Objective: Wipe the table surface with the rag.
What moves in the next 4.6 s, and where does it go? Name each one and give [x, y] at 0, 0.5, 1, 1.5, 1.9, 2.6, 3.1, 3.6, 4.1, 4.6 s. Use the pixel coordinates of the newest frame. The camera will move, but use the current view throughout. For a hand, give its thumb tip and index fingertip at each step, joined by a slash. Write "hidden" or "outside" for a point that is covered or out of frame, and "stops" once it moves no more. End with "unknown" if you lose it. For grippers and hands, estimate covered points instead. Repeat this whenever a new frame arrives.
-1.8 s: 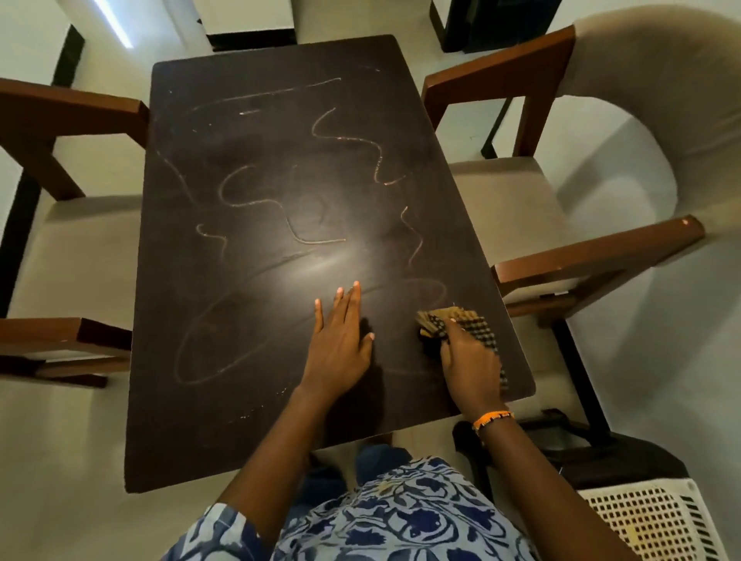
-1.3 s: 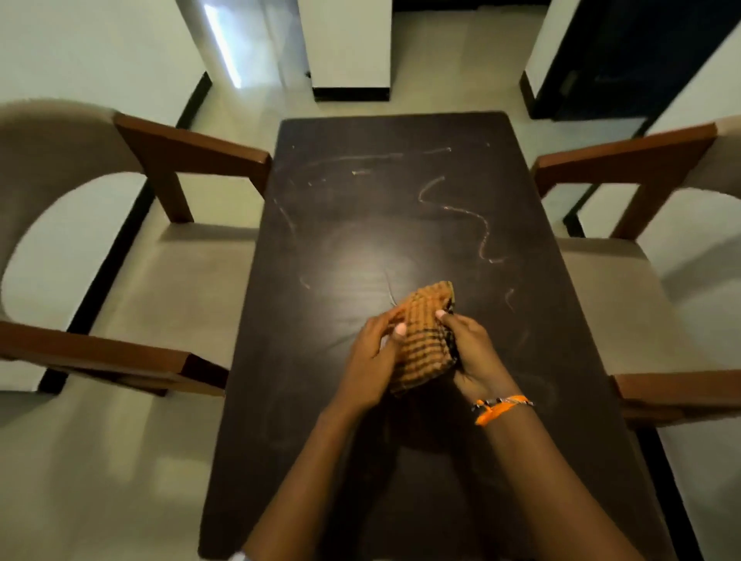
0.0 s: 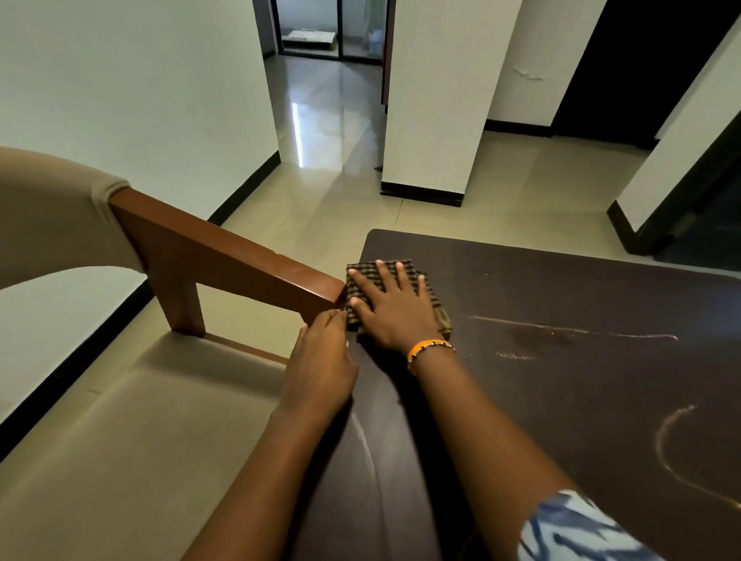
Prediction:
checkered brown rag: [394, 301] [522, 296] [397, 290] [461, 274] [428, 256] [406, 285] [594, 320] [582, 316] [501, 303] outside
left hand: [350, 336]/[350, 302] [408, 383]/[368, 327] [399, 392]/[368, 320] [400, 390]/[364, 314] [402, 389]/[366, 318] [404, 386]/[373, 313] [459, 401]/[429, 300] [458, 400]/[437, 300] [460, 394]/[448, 295] [603, 418]/[571, 312]
right hand: [354, 295]/[352, 265] [487, 282]/[490, 257] [360, 287]/[357, 256] [426, 259]/[434, 234] [398, 249]/[398, 224] [374, 283]/[369, 253] [554, 300]/[561, 274] [548, 307]/[544, 276] [462, 297]/[458, 266] [737, 336]/[733, 305]

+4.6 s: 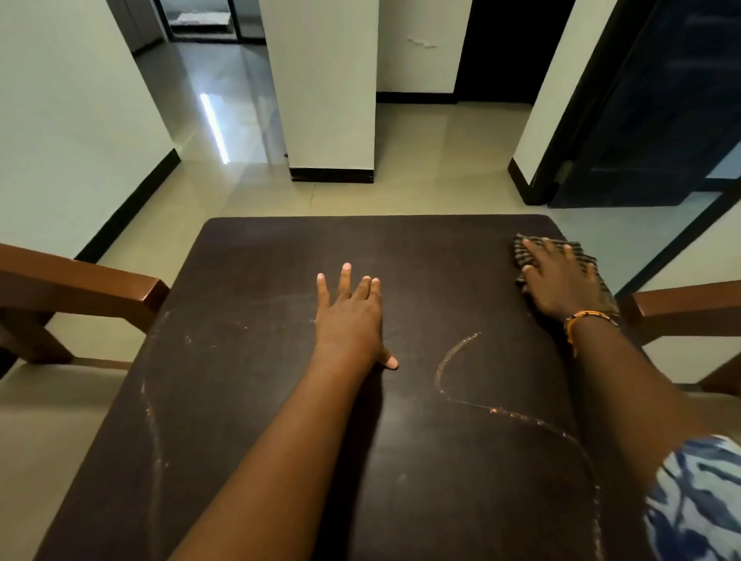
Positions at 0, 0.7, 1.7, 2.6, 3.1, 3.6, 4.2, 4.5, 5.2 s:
checkered brown rag: [562, 275] [389, 235] [470, 292] [421, 349] [608, 379] [488, 399] [449, 414] [439, 387] [249, 363]
left hand: [399, 360]/[372, 269] [394, 360]/[364, 279] [400, 417]/[344, 310] [328, 456]/[325, 347] [337, 465]/[303, 356] [337, 463]/[298, 363] [336, 465]/[285, 378] [337, 461]/[277, 373] [234, 510]/[185, 379]
right hand: [527, 264]/[527, 238] [362, 238]/[351, 214] [436, 295]/[425, 262] [387, 363]/[375, 317] [563, 365]/[568, 323] [450, 408]/[441, 353] [398, 423]/[397, 365] [400, 407]/[389, 354] [199, 382]/[199, 339]

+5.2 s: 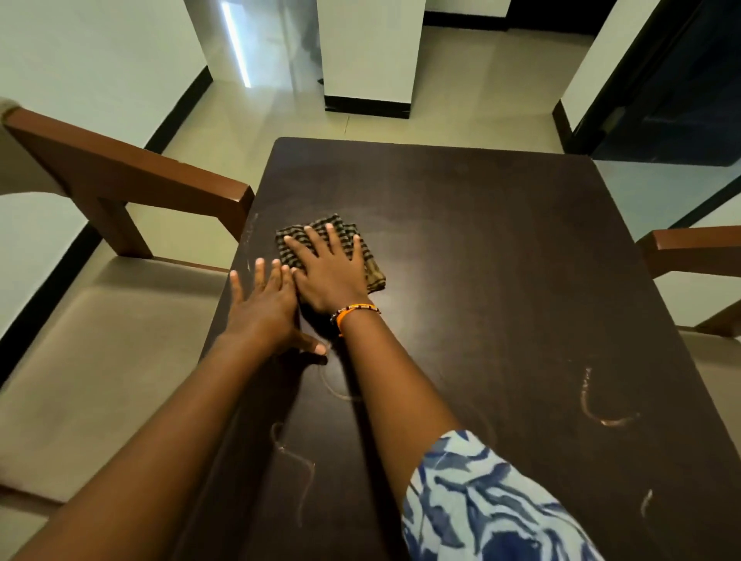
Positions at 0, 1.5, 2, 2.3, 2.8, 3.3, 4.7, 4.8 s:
checkered brown rag: [328, 256] [384, 226] [265, 258] [261, 297] [406, 301] [293, 310] [672, 363] [665, 362]
left hand: [327, 349]/[285, 260] [214, 316]/[225, 271] [189, 330]/[197, 295] [194, 348]/[196, 314] [202, 365]/[215, 316] [241, 357]/[230, 296] [485, 366]/[480, 292] [485, 371]/[471, 284]
right hand: [293, 265]/[290, 234] [352, 218]/[364, 191] [230, 265]/[226, 236] [230, 318]/[218, 283] [370, 294]/[381, 259] [259, 327]/[250, 287] [631, 347]/[644, 313] [623, 342]/[642, 309]

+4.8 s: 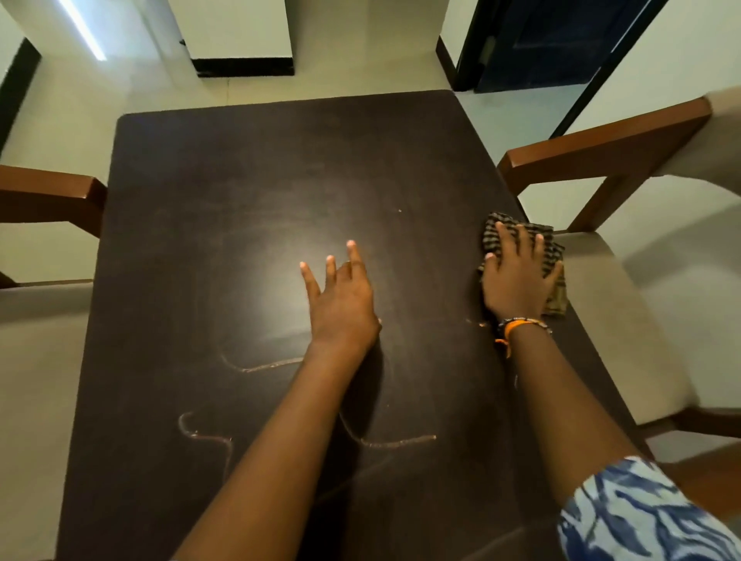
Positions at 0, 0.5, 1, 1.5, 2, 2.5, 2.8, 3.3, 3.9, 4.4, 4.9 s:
checkered brown rag: [523, 263] [392, 211] [514, 204] [560, 293] [423, 306] [560, 308] [428, 337] [498, 329] [230, 388] [404, 356] [173, 399]
left hand: [378, 309]/[347, 233] [382, 302]/[332, 249] [428, 350]/[393, 261] [425, 350]/[395, 266] [411, 378]/[367, 290] [433, 391]/[393, 313] [348, 379]/[336, 322] [305, 386]/[314, 355] [136, 460]/[148, 424] [127, 471]/[86, 421] [71, 509]/[56, 475]
right hand: [491, 254]/[502, 223] [364, 222]/[355, 189] [490, 198]/[491, 172] [533, 289]/[537, 254] [392, 333]/[379, 287] [525, 305]/[533, 265] [392, 355]/[387, 304] [461, 338]/[465, 294] [185, 427]/[179, 372] [369, 362]/[377, 315] [122, 431]/[121, 372]

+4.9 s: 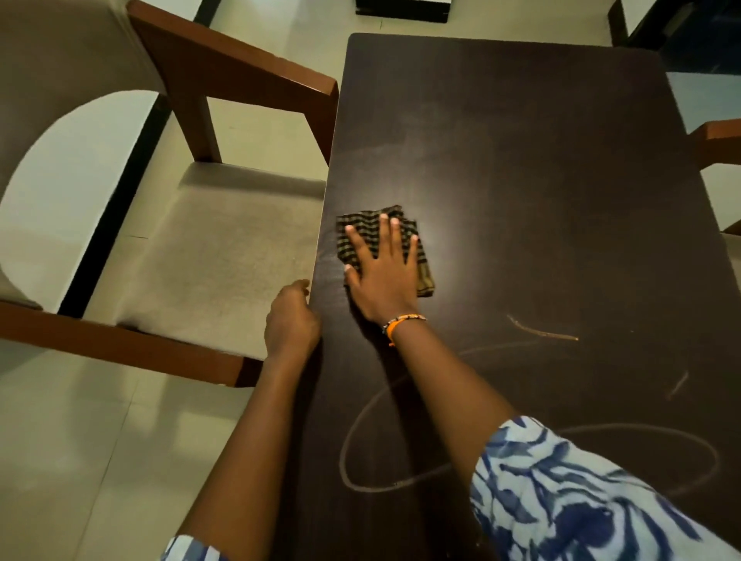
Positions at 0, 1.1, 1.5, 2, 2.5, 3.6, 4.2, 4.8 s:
checkered brown rag: [382, 252] [359, 211] [334, 320] [494, 315] [355, 316] [469, 331] [630, 374] [649, 372]
left hand: [319, 297]/[305, 277] [300, 307]/[305, 307] [287, 346]/[291, 338] [306, 340]/[307, 346] [303, 349]/[281, 321] [413, 356]/[413, 302] [450, 366]/[465, 305] [512, 383]/[520, 320]
right hand: [348, 263]/[353, 222] [329, 227]/[324, 192] [315, 354]/[293, 318] [456, 316]/[473, 277] [331, 348]/[322, 308] [440, 360]/[438, 313] [584, 363]/[614, 328] [607, 385]/[615, 338]

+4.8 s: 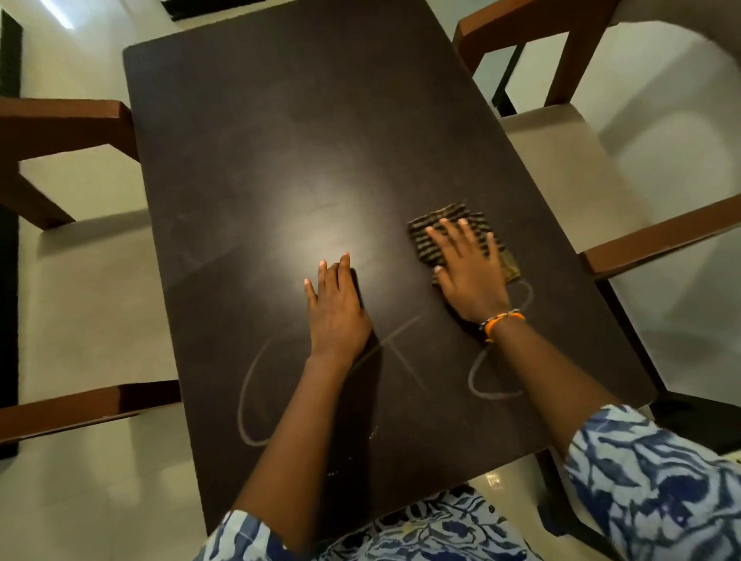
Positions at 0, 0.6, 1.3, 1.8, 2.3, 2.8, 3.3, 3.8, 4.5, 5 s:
checkered brown rag: [461, 246] [410, 239] [523, 183] [435, 164] [506, 191] [548, 335] [518, 210] [529, 352] [464, 263] [454, 318]
left hand: [352, 302]/[337, 248] [379, 293]/[357, 250] [425, 269]/[402, 224] [421, 267]/[391, 225] [436, 292]/[411, 245] [461, 349]/[430, 290] [445, 329]/[417, 280] [447, 333]/[417, 284] [423, 336]/[396, 289] [370, 346]/[349, 303]
right hand: [437, 270]/[430, 230] [385, 258]/[380, 219] [492, 190]/[500, 153] [418, 187]/[403, 157] [478, 204]/[479, 170] [522, 350]/[517, 310] [494, 223]/[490, 189] [505, 381]/[494, 335] [442, 288]/[432, 248] [435, 347]/[419, 305]

